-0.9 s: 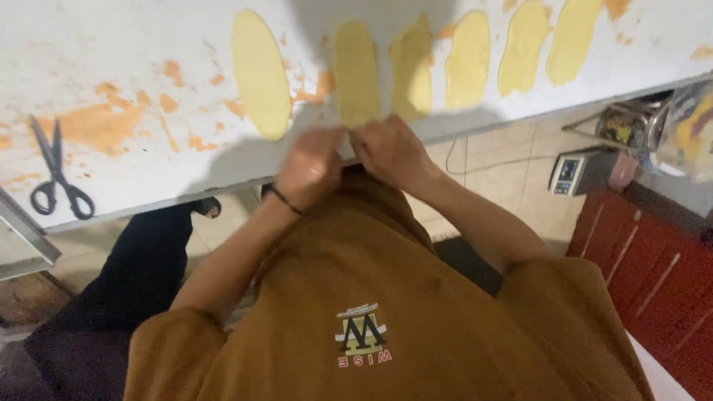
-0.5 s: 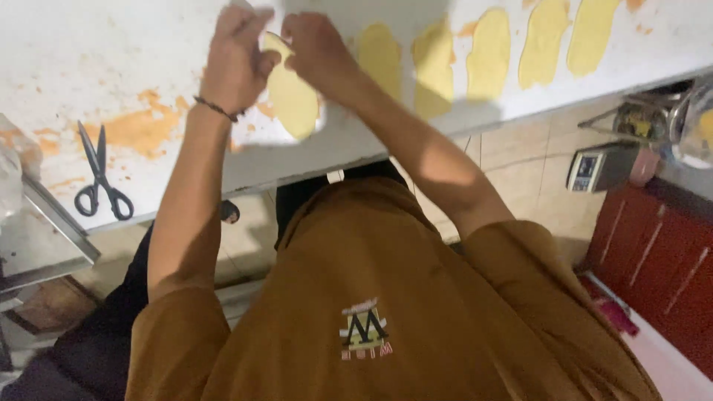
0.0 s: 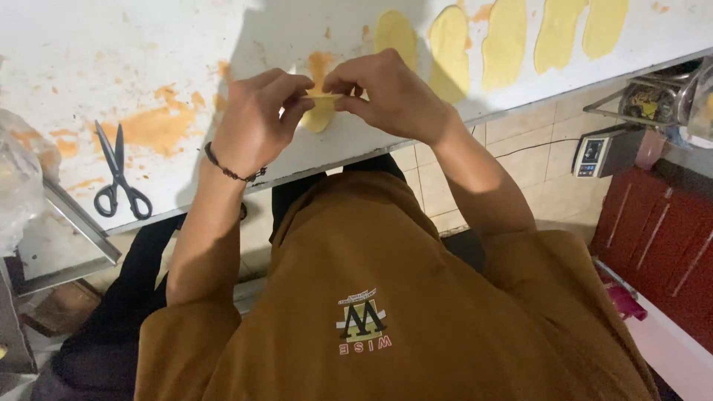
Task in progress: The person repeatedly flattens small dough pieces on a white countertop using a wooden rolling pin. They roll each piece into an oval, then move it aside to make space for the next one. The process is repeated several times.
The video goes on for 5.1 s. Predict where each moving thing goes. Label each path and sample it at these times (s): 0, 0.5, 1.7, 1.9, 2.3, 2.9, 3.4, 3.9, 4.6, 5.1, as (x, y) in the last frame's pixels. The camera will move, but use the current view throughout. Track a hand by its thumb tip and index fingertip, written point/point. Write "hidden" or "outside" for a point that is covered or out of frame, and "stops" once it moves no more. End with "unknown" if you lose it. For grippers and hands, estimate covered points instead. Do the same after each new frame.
flat oval dough piece: (320, 109) (325, 43) (340, 86) (338, 90) (338, 85) (342, 84) (342, 78) (342, 93) stops
left hand: (311, 98)/(311, 90) (324, 78)/(321, 98) (355, 150)/(360, 122) (352, 160)/(357, 137) (309, 44)/(320, 52) (362, 117)/(332, 61) (361, 124)/(330, 85) (82, 376)/(66, 376) (27, 252)/(25, 242) (14, 272)/(2, 235)
right hand: (334, 101)/(331, 98) (350, 72)/(349, 77) (362, 150)/(352, 132) (362, 163)/(356, 147) (344, 45)/(344, 47) (361, 121)/(350, 63) (359, 143)/(348, 104) (356, 113)/(346, 80) (168, 235)/(159, 222) (23, 242)/(8, 230)

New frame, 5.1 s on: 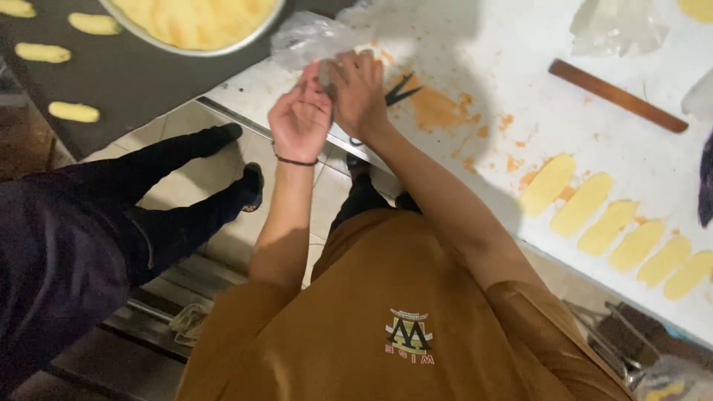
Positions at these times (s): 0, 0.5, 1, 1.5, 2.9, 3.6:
small yellow dough lump: hidden hidden hidden hidden (415, 144) (502, 184)
left hand: (303, 88)/(309, 62) (305, 91)/(307, 69) (305, 88)/(309, 64) (298, 91)/(304, 66) (394, 167)/(374, 123) (473, 175)/(463, 138)
right hand: (328, 79)/(329, 64) (335, 74)/(338, 76) (340, 62)/(343, 72) (328, 52)/(349, 63) (425, 146)/(416, 132) (506, 188)/(524, 169)

